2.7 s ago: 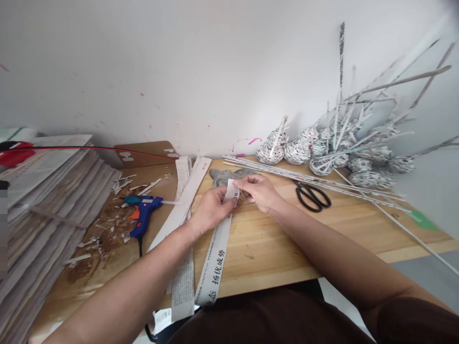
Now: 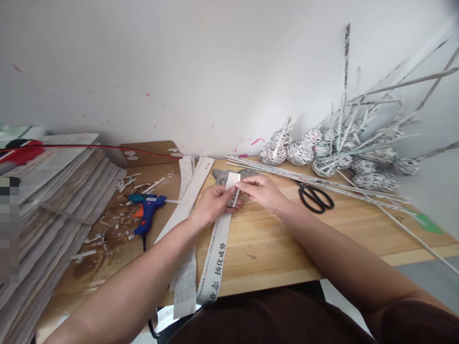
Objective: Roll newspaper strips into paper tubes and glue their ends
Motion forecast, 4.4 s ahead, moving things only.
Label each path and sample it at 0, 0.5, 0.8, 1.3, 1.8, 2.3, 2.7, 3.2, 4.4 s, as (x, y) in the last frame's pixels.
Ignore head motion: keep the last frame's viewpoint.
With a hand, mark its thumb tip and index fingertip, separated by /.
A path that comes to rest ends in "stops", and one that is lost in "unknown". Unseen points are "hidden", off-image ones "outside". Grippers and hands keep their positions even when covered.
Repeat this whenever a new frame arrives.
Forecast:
right hand: (236, 184)/(235, 192) (235, 185)/(238, 190) (235, 184)/(240, 190) (239, 186)/(236, 184) (242, 177)/(240, 181) (237, 185)/(238, 195) stops

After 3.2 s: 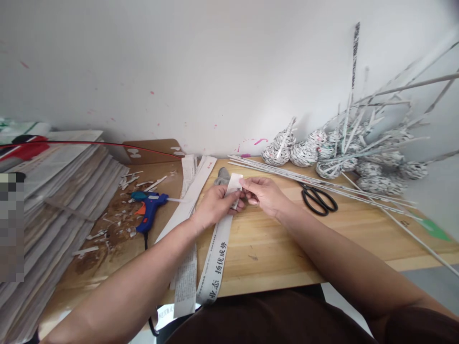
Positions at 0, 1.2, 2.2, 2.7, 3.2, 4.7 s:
left hand: (244, 191)/(244, 198) (244, 189)/(246, 196) (247, 200)/(245, 203) (247, 194)/(245, 200) stops

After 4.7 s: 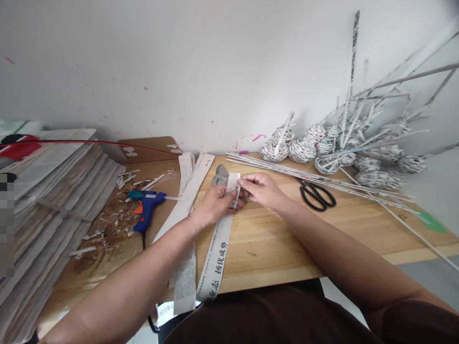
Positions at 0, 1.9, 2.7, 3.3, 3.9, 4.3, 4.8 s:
gray cloth: (224, 175) (228, 185) (247, 200) (242, 199) (228, 173) stops
left hand: (243, 190)/(244, 195) (237, 193)/(238, 181) (244, 192)/(245, 192) (240, 187)/(239, 188) (240, 188)/(239, 190) (242, 191)/(242, 192) (242, 186)/(244, 191)
right hand: (236, 181)/(239, 190) (245, 176)/(251, 184) (236, 183)/(240, 191) (235, 192)/(230, 190) (240, 178)/(236, 173) (236, 181)/(238, 190) (237, 179)/(243, 191)

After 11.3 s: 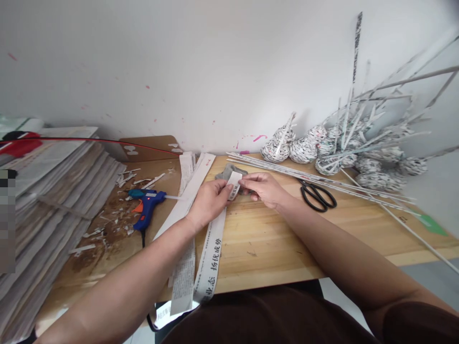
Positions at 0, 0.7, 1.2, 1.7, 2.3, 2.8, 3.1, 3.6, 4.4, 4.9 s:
newspaper strip with bold Chinese headline: (214, 236) (215, 236) (214, 236) (221, 238) stops

